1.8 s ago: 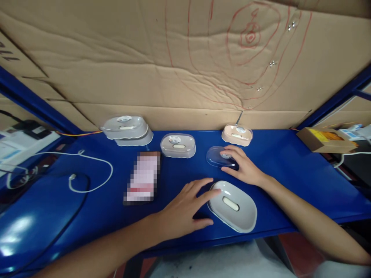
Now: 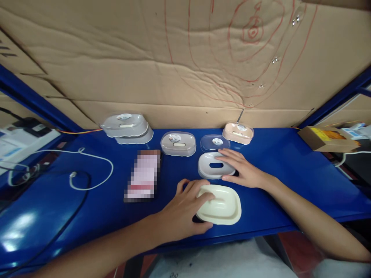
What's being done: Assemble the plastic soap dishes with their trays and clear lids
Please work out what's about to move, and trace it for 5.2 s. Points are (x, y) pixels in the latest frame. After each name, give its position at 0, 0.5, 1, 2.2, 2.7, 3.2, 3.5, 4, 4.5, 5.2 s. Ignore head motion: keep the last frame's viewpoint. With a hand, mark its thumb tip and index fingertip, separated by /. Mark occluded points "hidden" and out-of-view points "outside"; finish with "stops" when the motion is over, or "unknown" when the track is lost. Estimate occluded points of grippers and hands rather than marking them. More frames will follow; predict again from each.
grey slotted soap dish: (216, 165) (213, 155) stops
cream plastic tray: (219, 205) (217, 198) (216, 191) hidden hidden (210, 180) stops
peach slotted soap dish: (238, 134) (238, 134) (240, 140) (215, 188) (216, 184) (250, 187) (253, 165) (245, 158) (251, 158) (251, 158)
clear lid with round sticker: (239, 130) (239, 130) (240, 136) (242, 142) stops
cream plastic tray: hidden hidden hidden (216, 187) (217, 182) (223, 213) (225, 215) (229, 224) (228, 204) (237, 207)
left hand: (206, 224)/(215, 197) (209, 226)/(217, 197) (205, 208)/(217, 192) (208, 215)/(204, 170) (207, 205)/(205, 169) (216, 247)/(218, 185) (215, 257)/(222, 190) (214, 262)/(226, 198) (217, 237)/(218, 182) (216, 234)/(218, 194)
right hand: (223, 179)/(216, 159) (237, 150)/(234, 135) (238, 147)/(243, 131) (242, 152)/(240, 138) (227, 210)/(210, 172) (271, 189)/(243, 164) (266, 170)/(258, 163) (251, 172)/(246, 160) (232, 218)/(213, 192) (244, 229)/(224, 204)

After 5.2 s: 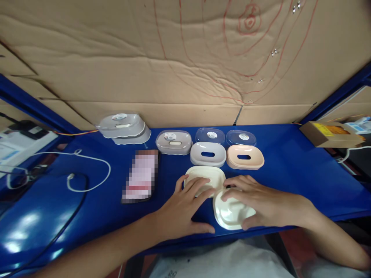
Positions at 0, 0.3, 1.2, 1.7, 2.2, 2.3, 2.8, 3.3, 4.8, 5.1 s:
grey slotted soap dish: (208, 154) (208, 154) (211, 155) (211, 160) (202, 176) (203, 176) (205, 180) (202, 180) (204, 178) (202, 176)
clear lid with round sticker: (210, 136) (210, 136) (210, 136) (210, 136) (210, 136) (210, 136) (210, 136) (210, 136) (202, 158) (202, 168)
cream plastic tray: (205, 180) (201, 181) (203, 184) (203, 181) (206, 193) (205, 192) (205, 181) (202, 178) stops
cream plastic tray: (234, 208) (246, 189) stops
left hand: (215, 233)/(217, 193) (202, 202)/(208, 186) (200, 199)/(198, 175) (206, 195)/(190, 163) (202, 190)/(187, 156) (203, 190)/(189, 156) (194, 173)/(194, 160) (188, 179)/(186, 157) (188, 166)/(198, 167) (181, 161)/(195, 165)
right hand: (243, 228)/(223, 203) (253, 203)/(235, 186) (220, 169)/(216, 162) (228, 165)/(221, 163) (220, 190)/(212, 183) (220, 194)/(212, 185) (220, 206)/(211, 196) (220, 184)/(214, 169) (221, 159)/(211, 154) (223, 178)/(213, 165)

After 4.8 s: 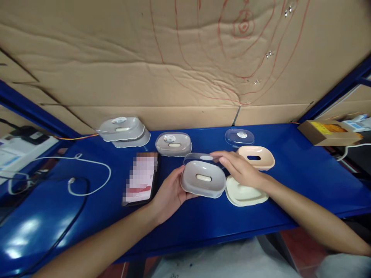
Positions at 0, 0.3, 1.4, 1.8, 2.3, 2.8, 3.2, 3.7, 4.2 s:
grey slotted soap dish: (203, 179) (201, 177) (201, 175) (204, 177) (206, 179) (208, 180) (205, 175) stops
clear lid with round sticker: (201, 159) (202, 169) (201, 173) (205, 176) (208, 183) (209, 179) (205, 171) stops
left hand: (188, 167)/(198, 168) (181, 163)/(195, 166) (193, 180)/(193, 163) (197, 181)/(195, 165) (204, 193)/(199, 169) (199, 186)/(200, 168) (193, 172)/(199, 163) (195, 174)/(196, 163) (194, 174)/(189, 160)
right hand: (220, 159)/(210, 155) (223, 179)/(213, 166) (221, 178)/(215, 152) (223, 164)/(216, 154) (222, 165)/(216, 162) (219, 180)/(214, 155) (219, 183)/(213, 153) (218, 179)/(218, 148) (215, 185)/(211, 154)

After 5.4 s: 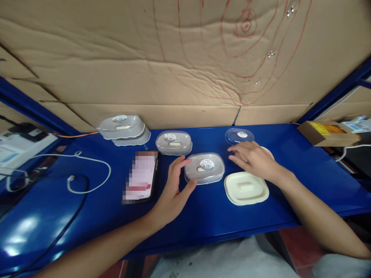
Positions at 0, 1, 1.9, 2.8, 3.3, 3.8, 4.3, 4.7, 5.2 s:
peach slotted soap dish: (264, 154) (264, 154) hidden (216, 199) (214, 197) (213, 189) (213, 192) (212, 189) (213, 189)
clear lid with round sticker: (239, 136) (239, 136) (239, 136) (239, 136) (239, 136) (237, 137) (238, 149) (231, 170) (216, 189)
cream plastic tray: (246, 188) (213, 203) (213, 201) (218, 195) (216, 194) (214, 187) stops
left hand: (193, 177)/(192, 162) (208, 209)/(214, 195) (208, 197)/(214, 191) (201, 185)/(217, 183) (205, 198)/(217, 183) (206, 195)/(212, 177) (202, 195)/(210, 182) (200, 186)/(209, 178) (195, 181)/(209, 175)
right hand: (230, 159)/(227, 153) (221, 189)/(211, 172) unknown

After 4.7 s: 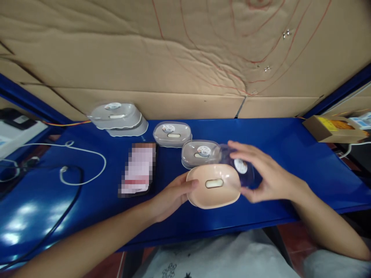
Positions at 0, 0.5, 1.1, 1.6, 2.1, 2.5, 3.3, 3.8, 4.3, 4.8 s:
clear lid with round sticker: (235, 166) (217, 185) (213, 183) (213, 182) (213, 183) (213, 182) (213, 182) (213, 180) stops
left hand: (200, 181)/(210, 173) (195, 176)/(210, 169) (197, 175)/(207, 167) (198, 176)/(207, 167) (199, 175)/(208, 167) (199, 175)/(207, 169) (199, 173)/(207, 169) (198, 171)/(207, 172) (198, 171)/(208, 173) (192, 169)/(207, 169)
right hand: (239, 185)/(230, 155) (227, 205)/(213, 177) (222, 206)/(209, 177) (221, 207)/(209, 177) (220, 207)/(209, 176) (220, 206)/(209, 175) (219, 206)/(208, 175) (219, 206)/(207, 173) (219, 206)/(207, 172) (221, 203)/(207, 182)

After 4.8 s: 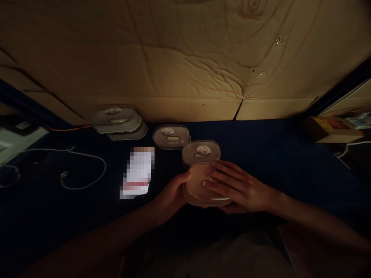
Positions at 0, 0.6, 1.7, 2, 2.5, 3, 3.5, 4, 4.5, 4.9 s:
grey slotted soap dish: (201, 154) (201, 154) (201, 154) (201, 156) (206, 168) (209, 180) (210, 182) (210, 181) (218, 160) (213, 163)
clear lid with round sticker: (201, 151) (201, 151) (201, 151) (201, 153) (206, 163) (209, 174) (216, 146) (217, 140) stops
cream plastic tray: hidden hidden hidden hidden hidden hidden (209, 180) (210, 184) (211, 189) (217, 202)
peach slotted soap dish: (208, 185) (206, 187) (234, 132) (229, 133) (226, 129) stops
clear lid with round sticker: (209, 181) (206, 180) (235, 127) (229, 129) (227, 125) stops
left hand: (191, 172)/(206, 171) (185, 165)/(204, 168) (200, 189)/(204, 184) (192, 174)/(191, 152) (199, 188)/(198, 166) (202, 196)/(199, 162) (201, 200)/(201, 164) (204, 200)/(199, 162) (199, 203)/(203, 170) (207, 220)/(213, 199)
right hand: (220, 205)/(205, 184) (227, 202)/(218, 177) (238, 143)/(242, 125) (234, 143)/(233, 130) (223, 183)/(214, 154) (223, 189)/(214, 164) (222, 160)/(220, 145) (217, 198)/(205, 175) (222, 173)/(215, 157) (219, 179)/(212, 164)

